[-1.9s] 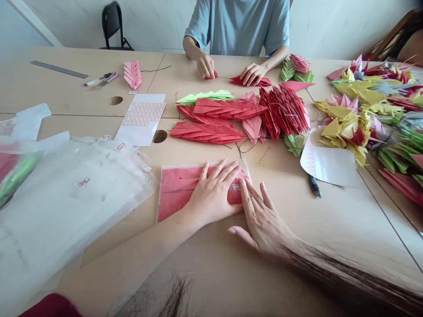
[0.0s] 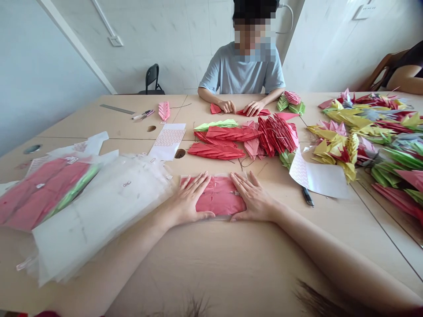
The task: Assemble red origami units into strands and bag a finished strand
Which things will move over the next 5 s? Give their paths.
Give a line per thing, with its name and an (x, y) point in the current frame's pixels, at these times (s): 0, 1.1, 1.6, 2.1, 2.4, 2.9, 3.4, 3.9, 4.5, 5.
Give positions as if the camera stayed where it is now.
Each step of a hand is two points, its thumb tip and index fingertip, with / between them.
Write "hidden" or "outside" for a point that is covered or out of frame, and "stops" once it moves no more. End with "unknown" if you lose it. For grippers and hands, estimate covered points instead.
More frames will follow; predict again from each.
clear bag of red origami strands: (218, 195) (157, 238) (12, 197) (22, 196) (32, 195) stops
empty translucent plastic bag: (102, 210) (102, 210) (102, 210) (102, 210) (102, 210) (114, 213) hidden hidden (160, 284) (228, 264)
spare translucent plastic bags: hidden hidden hidden hidden hidden hidden hidden hidden (146, 265) (128, 193)
left hand: (214, 215)/(211, 178) (121, 220)/(114, 205) outside unknown
right hand: (232, 224)/(231, 175) (247, 191)/(245, 173) (247, 192)/(245, 175) (247, 191)/(245, 175) (247, 191)/(245, 175) (245, 193)/(243, 176) (245, 193)/(242, 178) (207, 222)/(193, 211) (165, 248)/(173, 253) (247, 251)/(239, 254)

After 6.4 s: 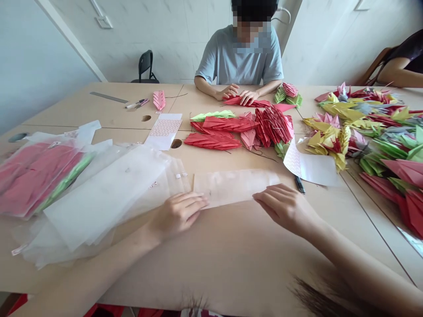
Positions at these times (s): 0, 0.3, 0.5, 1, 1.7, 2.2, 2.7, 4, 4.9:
empty translucent plastic bag: (235, 187) (220, 184) (214, 186) (216, 181) (220, 183) stops
small red-bordered sticker: hidden (247, 192) (238, 182) hidden hidden hidden hidden hidden (238, 184)
left hand: (201, 211)/(210, 204) (176, 170)/(178, 170) (181, 167)/(179, 163) (240, 184)/(236, 165) (245, 198)/(242, 166) unknown
right hand: (262, 201)/(256, 201) (279, 170)/(277, 160) (269, 164)/(266, 158) (245, 181)/(242, 177) (240, 180)/(239, 183) (238, 180)/(238, 181) (238, 182)/(237, 180) (241, 184)/(236, 182) (245, 187)/(240, 187)

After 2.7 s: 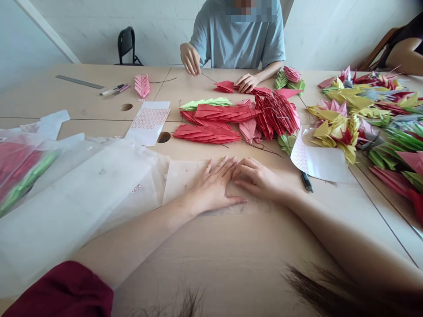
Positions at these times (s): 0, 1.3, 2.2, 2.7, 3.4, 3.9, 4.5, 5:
right hand: (238, 182)/(237, 180) (241, 185)/(235, 182) (247, 188)/(241, 188) (255, 185)/(249, 185) (244, 186)/(242, 184) (248, 183)/(246, 183) (244, 186)/(241, 185) (242, 185)/(239, 184)

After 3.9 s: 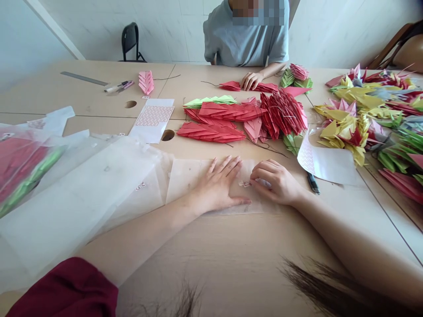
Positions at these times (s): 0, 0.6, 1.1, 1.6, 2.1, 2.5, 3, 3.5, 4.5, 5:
curled white label sheet: (326, 163) (326, 163) (326, 163) (326, 163) (326, 163) (326, 163) (326, 163) (326, 163) (329, 152) (334, 152)
small red-bordered sticker: (245, 184) (242, 184) (241, 182) (245, 182) (265, 169) (383, 168) (344, 182) (357, 180) (335, 177) (337, 175)
right hand: (253, 183)/(251, 183) (249, 186)/(246, 185) (246, 184)/(244, 183) (248, 183)/(246, 184) (272, 170)/(268, 170) (378, 171)/(386, 173) (342, 182)/(344, 186) (367, 170)/(368, 175) (336, 179)/(337, 181) (337, 176)/(340, 176)

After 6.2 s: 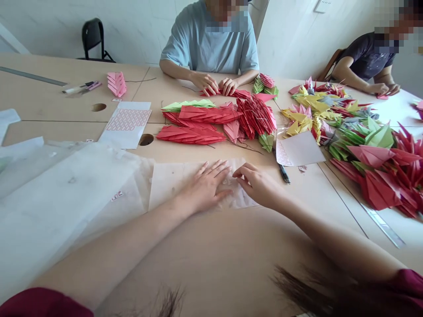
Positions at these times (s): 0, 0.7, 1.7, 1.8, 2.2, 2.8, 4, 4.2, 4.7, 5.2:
right hand: (239, 179)/(235, 180) (233, 180)/(232, 182) (236, 179)/(233, 180) (237, 177)/(235, 178) (302, 164)/(304, 169) unknown

